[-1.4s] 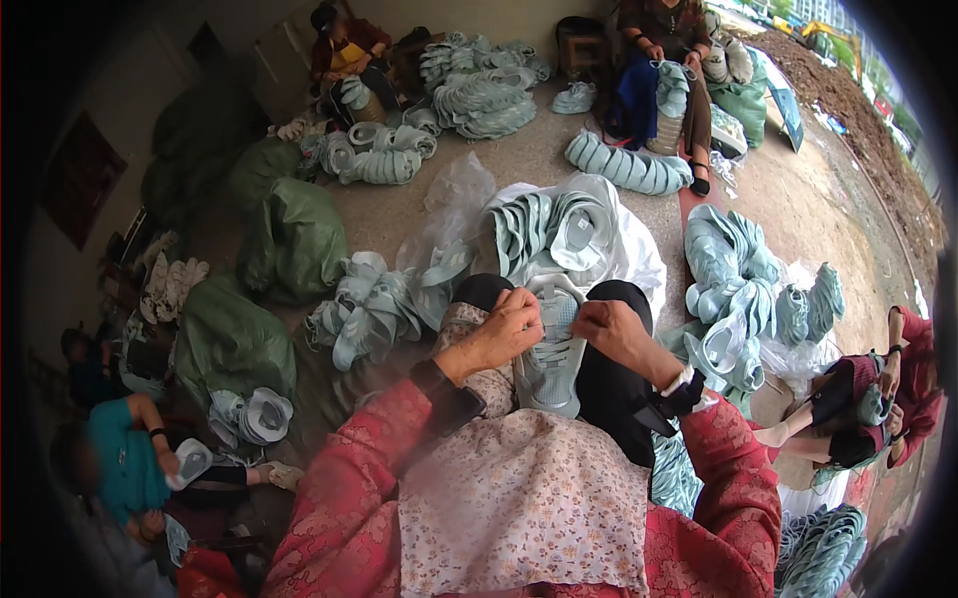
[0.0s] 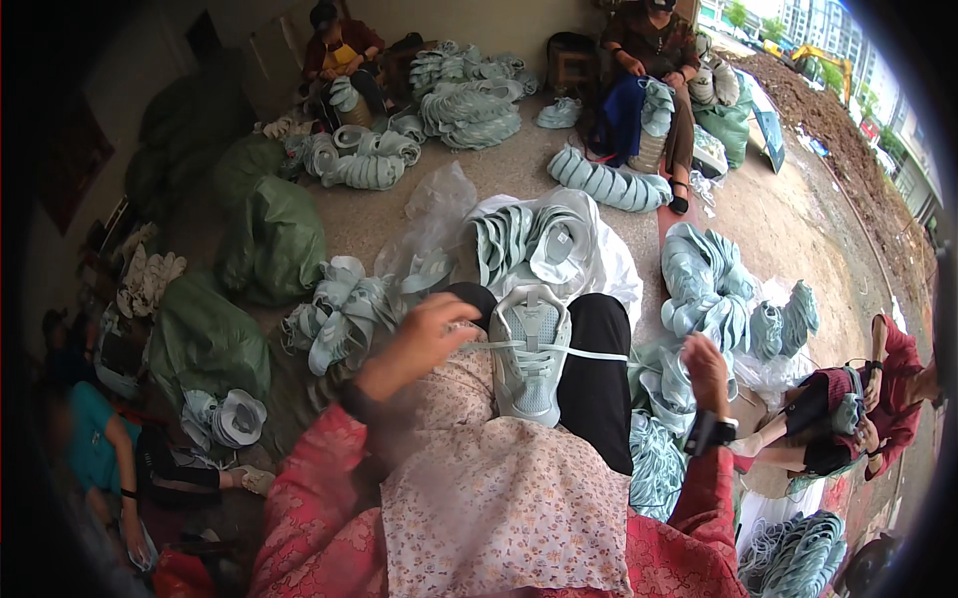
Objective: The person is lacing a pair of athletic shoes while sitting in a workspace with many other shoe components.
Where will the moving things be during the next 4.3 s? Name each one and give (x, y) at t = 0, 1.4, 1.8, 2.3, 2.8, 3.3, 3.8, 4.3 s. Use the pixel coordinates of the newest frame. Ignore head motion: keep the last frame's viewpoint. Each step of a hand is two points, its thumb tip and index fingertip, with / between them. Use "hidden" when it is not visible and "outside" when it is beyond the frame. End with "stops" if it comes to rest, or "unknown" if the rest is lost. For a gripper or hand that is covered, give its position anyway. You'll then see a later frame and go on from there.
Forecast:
pale blue flat shoelace: (533, 350) (553, 352) (549, 354) (514, 333) (529, 351) (535, 355) (536, 348) (526, 349)
left hand: (475, 332)/(473, 320) (552, 345)/(557, 336) (551, 343)/(550, 336) (288, 217)/(284, 216) (513, 331)/(513, 313) (545, 323)/(534, 311) (543, 303)/(518, 326) (522, 280)/(532, 305)
right hand: (701, 341)/(693, 334) (575, 349)/(569, 328) (566, 352)/(570, 332) (564, 342)/(561, 326) (559, 350)/(558, 345) (571, 356)/(564, 347) (575, 365)/(582, 361) (542, 333)/(549, 333)

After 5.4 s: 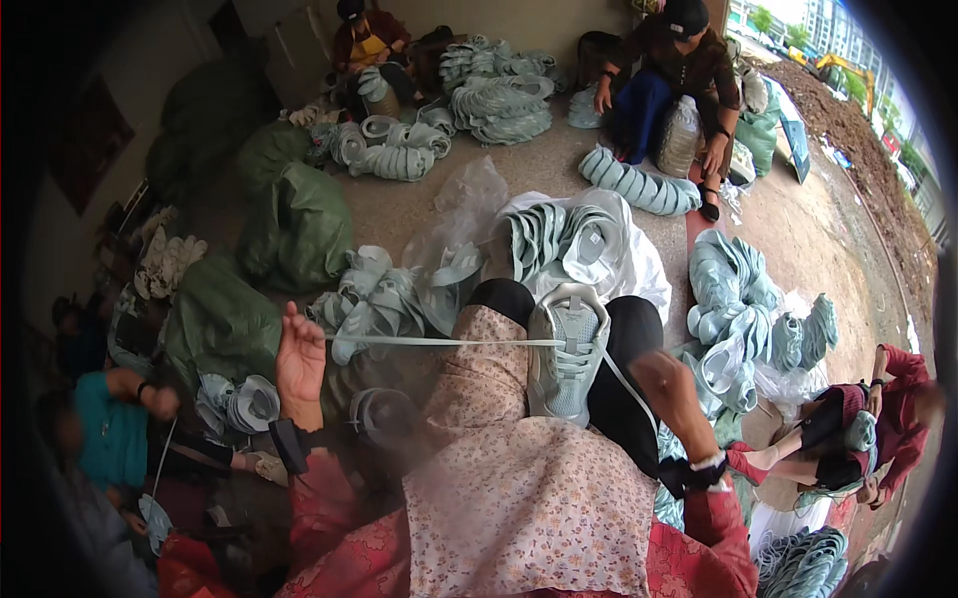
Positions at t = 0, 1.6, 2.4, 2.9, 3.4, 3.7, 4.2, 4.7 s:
pale blue flat shoelace: (566, 347) (551, 355) (559, 355) (575, 339) (587, 332) (586, 333) (604, 332) (573, 338)
left hand: (280, 317)/(291, 302) (540, 338)/(535, 341) (542, 348)/(538, 331) (560, 357)/(550, 344) (570, 349)/(556, 353) (562, 352)/(561, 341) (601, 380)/(614, 370) (469, 281)/(481, 297)
right hand: (639, 371)/(640, 366) (562, 362)/(557, 352) (560, 341)/(551, 334) (636, 261)/(625, 268) (759, 268)/(763, 283) (768, 287)/(772, 302) (745, 320)/(736, 306) (751, 353)/(742, 346)

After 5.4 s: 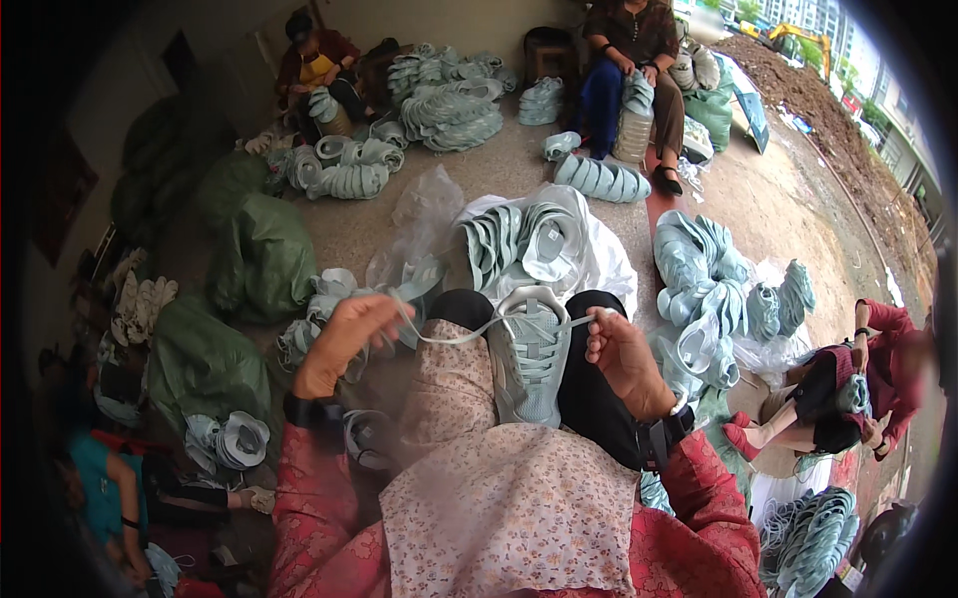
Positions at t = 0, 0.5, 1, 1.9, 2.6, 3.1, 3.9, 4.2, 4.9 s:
pale blue flat shoelace: (534, 332) (528, 377) (539, 341) (552, 340) (550, 349) stops
left hand: (395, 311)/(405, 319) (548, 344)/(522, 337) (370, 269)/(379, 306) (553, 325)/(556, 321) (552, 337)/(558, 331) stops
right hand: (603, 312)/(592, 314) (553, 502)/(535, 497) (711, 305)/(698, 307) (585, 333)/(579, 327) (584, 345)/(577, 349) (579, 334)/(574, 344) (574, 339)/(572, 343) (582, 347)/(579, 346) (568, 334)/(566, 337)

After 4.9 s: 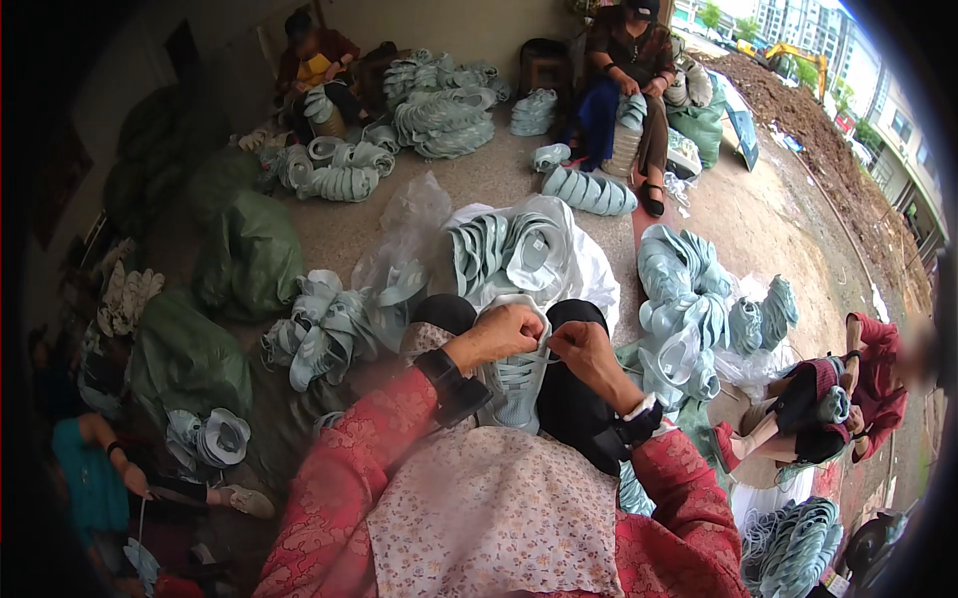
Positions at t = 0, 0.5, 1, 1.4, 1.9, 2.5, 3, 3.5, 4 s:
pale blue flat shoelace: (531, 359) (529, 358) (521, 345) (519, 343) (519, 356) (517, 347) (518, 360) (522, 356) (510, 346)
left hand: (535, 347)/(537, 336) (534, 346)/(537, 337) (486, 285)/(479, 281) (468, 306)/(467, 292) (521, 333)/(525, 321) (500, 312)/(497, 307) (533, 339)/(537, 332) (538, 335)/(535, 331) (459, 343)/(463, 368)
right hand: (550, 341)/(549, 345) (554, 345)/(555, 350) (557, 341)/(544, 332) (573, 337)/(566, 333) (558, 340)/(558, 351) (564, 347)/(560, 351) (552, 352)/(554, 338) (554, 349)/(563, 345) (562, 357)/(568, 339)

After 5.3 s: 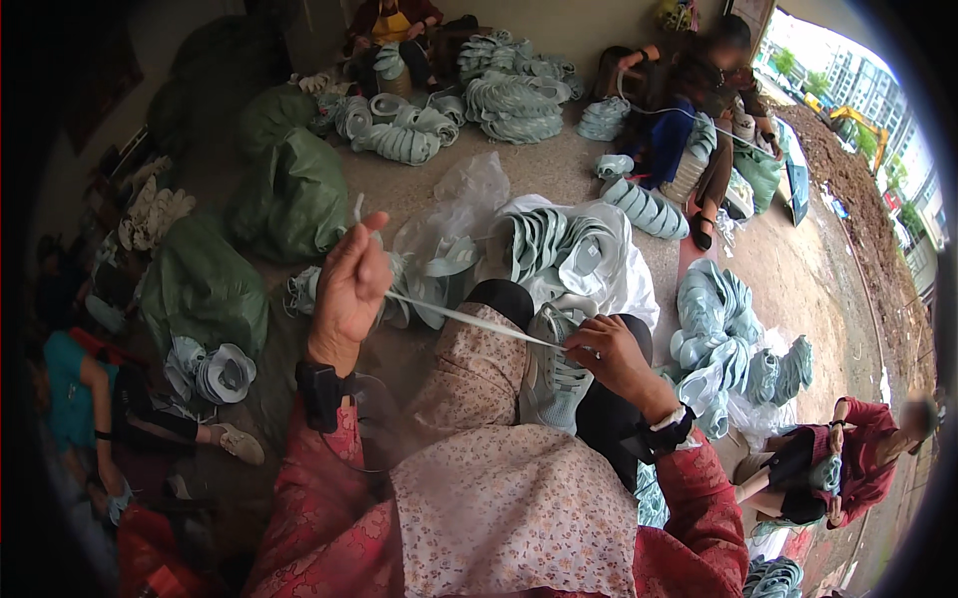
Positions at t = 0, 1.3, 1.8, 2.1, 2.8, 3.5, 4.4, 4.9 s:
pale blue laced sneaker upper: (557, 366) (554, 373) (556, 372) (562, 370) (568, 366) (565, 365) (559, 367) (537, 278)
pale blue flat shoelace: (539, 342) (551, 359) (561, 362) (574, 360) (570, 348) (576, 347) (575, 347) (508, 256)
left hand: (354, 232)/(382, 221) (538, 339)/(532, 357) (553, 352)/(544, 331) (560, 366)/(555, 348) (570, 345)/(553, 345) (554, 351)/(546, 341) (577, 334)/(564, 333) (486, 209)/(500, 200)
right hand: (575, 356)/(571, 344) (562, 345)/(555, 336) (561, 341)/(562, 336) (575, 330)/(580, 328) (677, 372)/(684, 371) (608, 366)/(623, 359) (633, 331)/(621, 342) (606, 320)/(597, 336)

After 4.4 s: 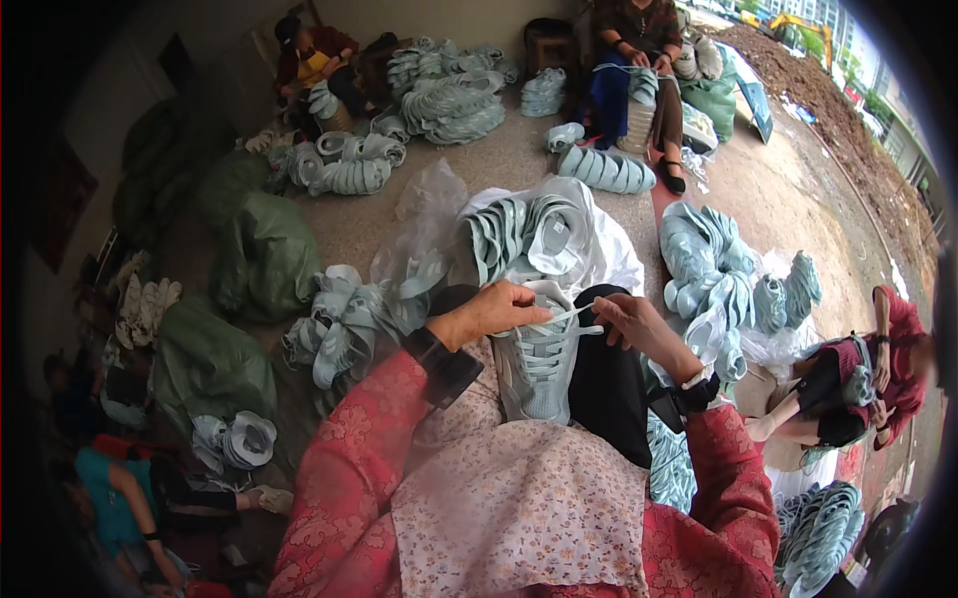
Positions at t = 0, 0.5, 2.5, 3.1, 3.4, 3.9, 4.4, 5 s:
pale blue laced sneaker upper: (537, 356) (478, 278) (448, 272) (405, 309) (480, 320) (510, 297) (406, 291) (393, 319)
pale blue flat shoelace: (548, 332) (444, 265) (383, 281) (350, 307) (441, 313) (459, 288) (354, 287) (349, 318)
pale blue unlaced sneaker upper: hidden hidden (544, 367) (538, 337) (659, 293) (668, 257) (561, 348) (535, 371)
left hand: (546, 319)/(535, 321) (409, 228)/(421, 214) (375, 265)/(380, 236) (357, 299)/(362, 276) (445, 303)/(458, 278) (458, 273)/(477, 243) (357, 276)/(367, 245) (356, 306)/(368, 274)
right hand: (601, 301)/(596, 314) (573, 297)/(572, 314) (551, 306)/(551, 312) (574, 292)/(565, 278) (676, 269)/(660, 256) (698, 278)/(678, 270) (605, 297)/(591, 288) (540, 326)/(536, 303)

